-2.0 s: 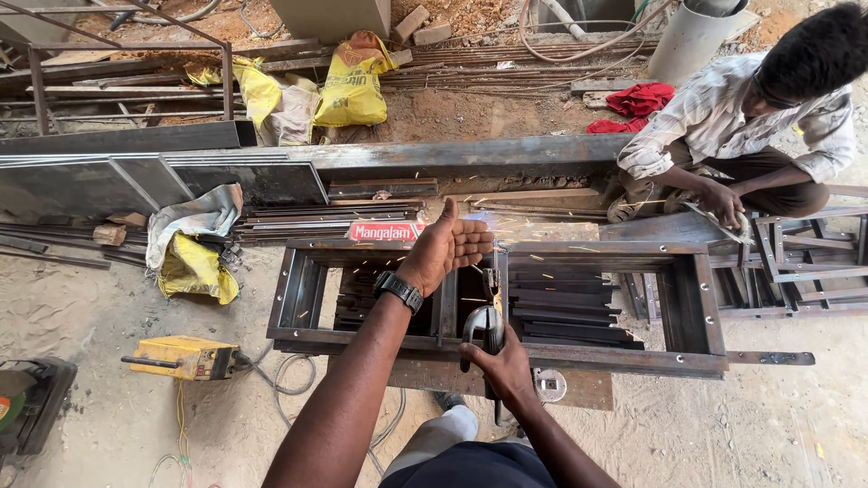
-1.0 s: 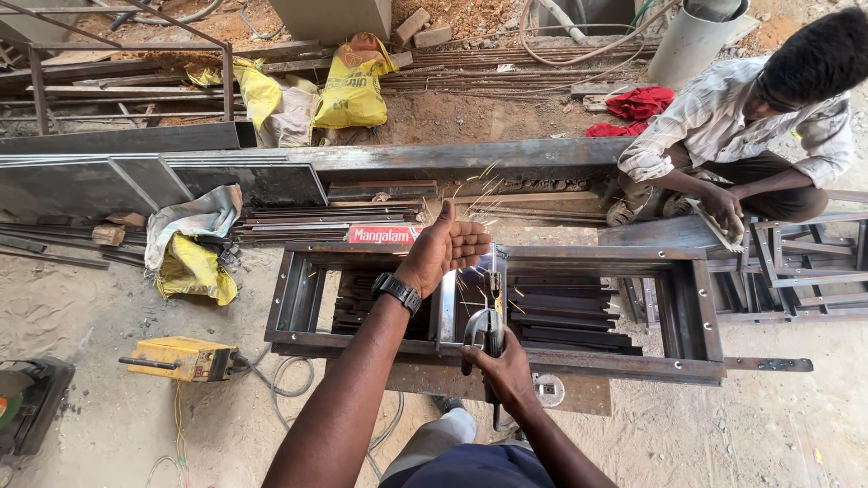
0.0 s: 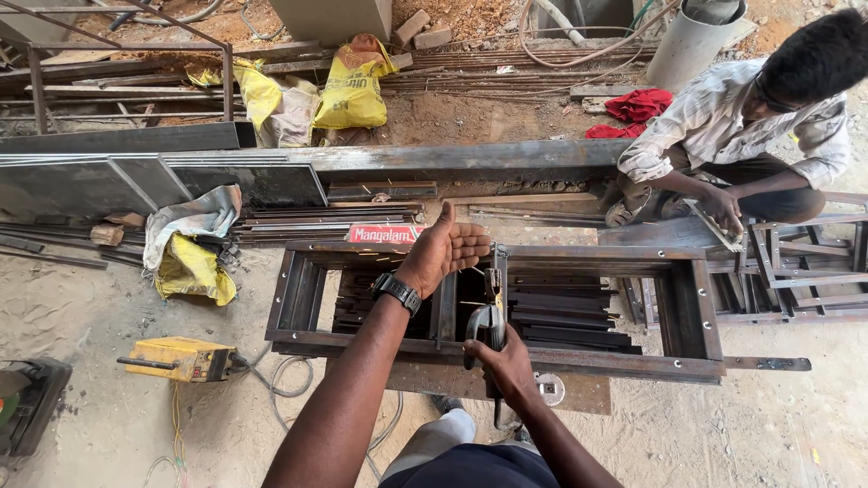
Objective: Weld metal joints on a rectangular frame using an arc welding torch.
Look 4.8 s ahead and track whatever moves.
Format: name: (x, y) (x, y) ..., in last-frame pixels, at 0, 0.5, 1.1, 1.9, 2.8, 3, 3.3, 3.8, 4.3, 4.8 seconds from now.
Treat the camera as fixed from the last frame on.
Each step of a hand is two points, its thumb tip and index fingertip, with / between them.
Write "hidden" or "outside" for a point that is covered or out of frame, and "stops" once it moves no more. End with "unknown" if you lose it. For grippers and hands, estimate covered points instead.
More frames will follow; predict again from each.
black welding electrode holder: (494, 325) (497, 324) (496, 323) (495, 320) (498, 319) (498, 319) (528, 314) (594, 370) (587, 414) (573, 416)
left hand: (444, 206)/(482, 232) (444, 206)/(481, 231) (444, 206)/(481, 231) (443, 207)/(480, 232) (446, 208)/(481, 231) (446, 209)/(482, 231) (428, 205)/(466, 226) (382, 244)/(427, 241) (449, 288)/(497, 282) (499, 316)/(546, 327)
right hand: (468, 346)/(488, 331) (474, 343)/(491, 329) (476, 342)/(490, 331) (475, 340)/(488, 329) (476, 339)/(488, 330) (476, 337)/(489, 327) (504, 332)/(526, 311) (566, 414)/(609, 351) (582, 481)/(606, 385) (567, 476)/(593, 384)

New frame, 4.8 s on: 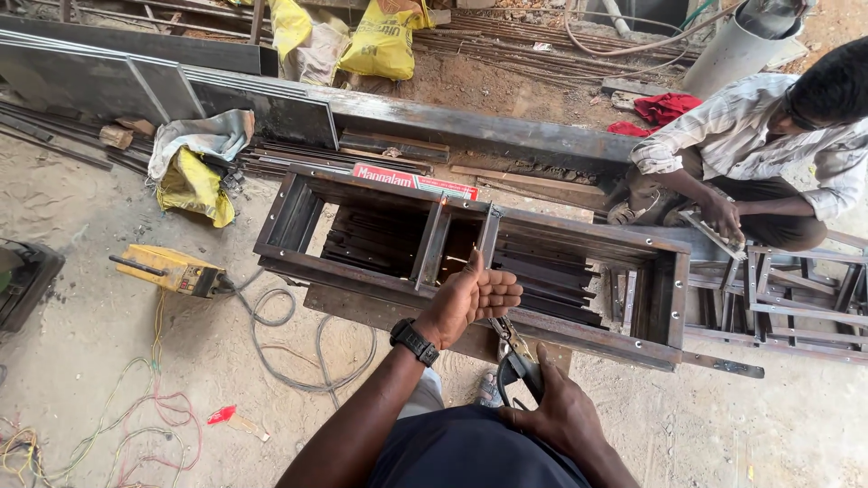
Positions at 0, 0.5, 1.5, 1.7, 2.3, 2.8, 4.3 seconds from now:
left hand: (468, 255)/(512, 279) (467, 253)/(508, 277) (468, 252)/(507, 276) (468, 252)/(507, 277) (457, 249)/(497, 272) (455, 246)/(495, 268) (468, 253)/(506, 278)

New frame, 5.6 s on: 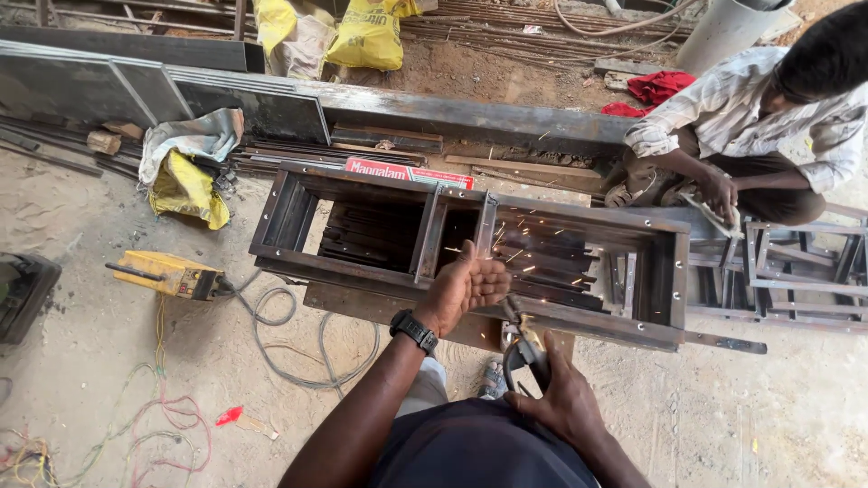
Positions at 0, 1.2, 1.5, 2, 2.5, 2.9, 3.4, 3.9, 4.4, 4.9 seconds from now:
left hand: (464, 245)/(503, 269) (490, 246)/(515, 279) (486, 248)/(510, 282) (477, 254)/(503, 286) (476, 267)/(502, 299) (480, 285)/(519, 320) (478, 346)/(513, 342) (474, 339)/(510, 335) (467, 336)/(502, 335) (456, 311)/(485, 310)
right hand: (506, 399)/(551, 331) (515, 387)/(522, 369) (510, 381)/(517, 369) (518, 381)/(521, 371) (519, 383)/(528, 368) (512, 386)/(530, 364) (502, 391)/(520, 370) (506, 395)/(526, 362) (502, 392)/(527, 368) (498, 386)/(540, 349)

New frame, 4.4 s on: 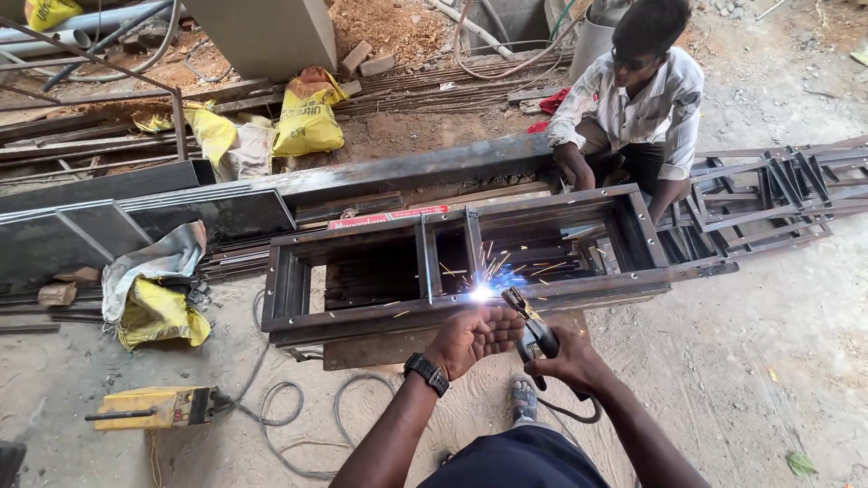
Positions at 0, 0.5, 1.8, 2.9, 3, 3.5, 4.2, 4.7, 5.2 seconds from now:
black welding electrode holder: (536, 335) (543, 327) (547, 336) (528, 358) (540, 362) (554, 367) (492, 338) (473, 339) (472, 340)
left hand: (485, 325)/(514, 315) (468, 309)/(492, 301) (482, 300)/(497, 298) (486, 305)/(510, 303) (466, 302)/(489, 299) (361, 353)/(385, 340) (349, 316)/(375, 305) (432, 286)/(463, 291) (422, 282)/(451, 288)
right hand: (531, 371)/(544, 347) (526, 366)/(549, 325) (546, 354)/(543, 343) (525, 385)/(529, 348) (534, 392)/(541, 353) (539, 413)/(569, 373) (495, 371)/(505, 334) (479, 370)/(482, 330) (475, 369)/(487, 332)

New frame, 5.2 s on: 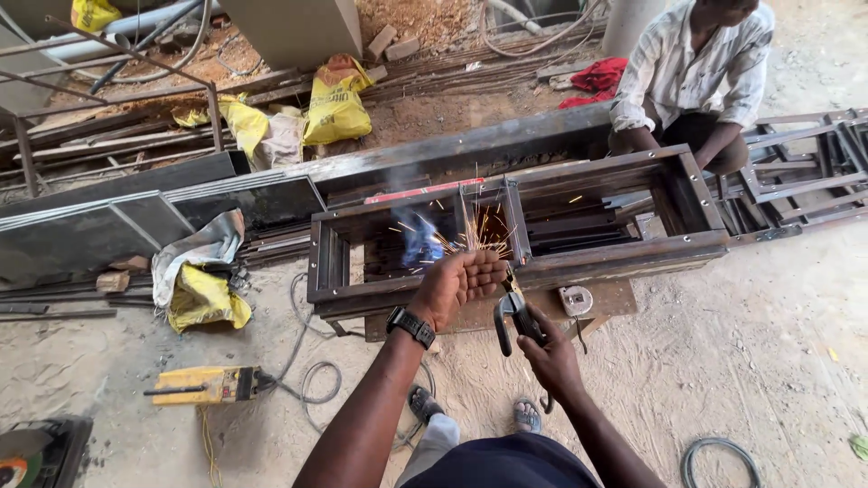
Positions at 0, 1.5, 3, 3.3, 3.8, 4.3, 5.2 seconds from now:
left hand: (469, 250)/(498, 256) (418, 250)/(443, 247) (472, 246)/(499, 255) (472, 251)/(499, 258) (455, 248)/(483, 256) (429, 236)/(454, 233) (472, 250)/(497, 257)

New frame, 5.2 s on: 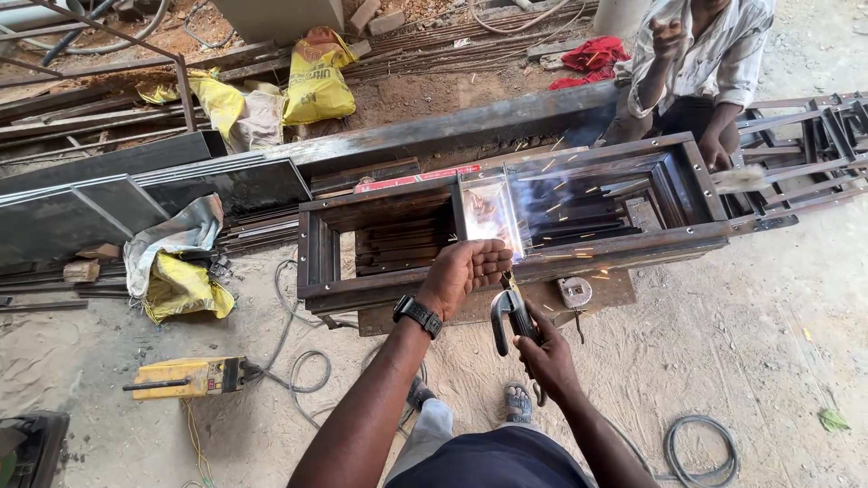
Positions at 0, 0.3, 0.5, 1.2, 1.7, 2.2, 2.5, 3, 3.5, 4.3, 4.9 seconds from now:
left hand: (477, 239)/(502, 245) (477, 240)/(502, 246) (474, 239)/(497, 246) (418, 228)/(443, 220) (474, 239)/(505, 249) (469, 241)/(500, 249) (468, 241)/(499, 249) (467, 244)/(498, 251) (420, 233)/(445, 230) (475, 242)/(506, 252) (472, 244)/(502, 254)

